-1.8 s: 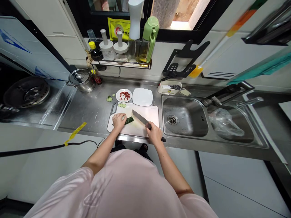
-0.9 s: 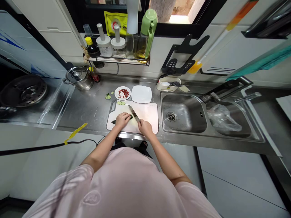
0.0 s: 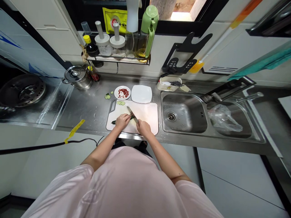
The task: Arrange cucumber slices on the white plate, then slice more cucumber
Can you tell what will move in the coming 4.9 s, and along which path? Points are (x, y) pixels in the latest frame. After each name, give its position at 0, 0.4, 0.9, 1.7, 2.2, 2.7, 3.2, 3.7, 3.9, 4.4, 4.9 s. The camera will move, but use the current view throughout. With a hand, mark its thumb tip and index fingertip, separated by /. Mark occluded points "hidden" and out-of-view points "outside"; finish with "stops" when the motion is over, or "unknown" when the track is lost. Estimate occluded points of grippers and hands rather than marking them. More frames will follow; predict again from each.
kitchen knife with black handle: (135, 119) (139, 124) (138, 122) (134, 117) (135, 120) (132, 116) (136, 120) (134, 118) (137, 123) stops
right hand: (138, 123)/(138, 123) (143, 129)/(142, 129) (141, 127)/(140, 127) (137, 121)/(137, 122) (139, 123)/(138, 124) (136, 120)/(136, 121) (138, 124)/(138, 125) (137, 122)/(137, 122) (140, 127)/(140, 127) stops

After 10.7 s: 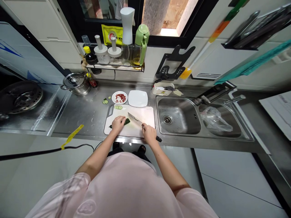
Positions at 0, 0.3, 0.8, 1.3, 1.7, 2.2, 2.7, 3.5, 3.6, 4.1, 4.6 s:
thin cucumber slice: (136, 119) (135, 118) (135, 119) (134, 118) (125, 112) (121, 108) stops
left hand: (125, 118)/(126, 118) (127, 116)/(127, 114) (134, 120)/(135, 118) (132, 118)/(132, 118) (125, 113)/(124, 113) (120, 109)/(121, 108) (120, 109)/(121, 107) (120, 108)/(120, 107) (120, 109)/(120, 108) (123, 115)/(123, 114) (125, 119)/(126, 118)

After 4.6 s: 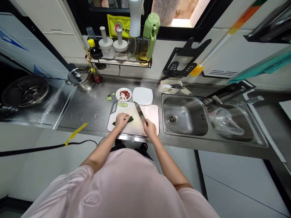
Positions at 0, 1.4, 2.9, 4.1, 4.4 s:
kitchen knife with black handle: (142, 117) (138, 124) (137, 123) (137, 124) (135, 121)
right hand: (144, 122)/(143, 122) (142, 129)/(142, 130) (141, 128)/(141, 129) (141, 128)/(140, 129) (138, 125)/(138, 126)

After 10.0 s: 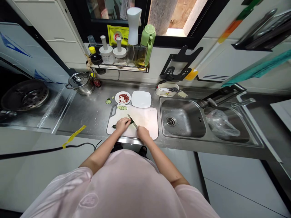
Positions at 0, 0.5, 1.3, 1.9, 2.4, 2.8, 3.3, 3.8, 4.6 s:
kitchen knife with black handle: (135, 125) (136, 123) (137, 125) (138, 123) (139, 125) (141, 124) (145, 124) stops
thin cucumber slice: hidden hidden hidden (136, 118) (135, 118) (136, 117) (124, 111) (126, 109) (127, 108)
left hand: (130, 122)/(131, 121) (130, 121)/(131, 121) (129, 122)/(130, 120) (125, 116)/(124, 115) (136, 121)/(135, 115) (136, 119)/(135, 116) (125, 111)/(123, 111) (125, 109)/(125, 107) (125, 108)/(126, 109)
right hand: (139, 130)/(138, 130) (139, 128)/(139, 129) (140, 130)/(141, 128) (141, 129)/(141, 125) (143, 129)/(141, 122) (144, 128)/(142, 122) (149, 131)/(149, 125) stops

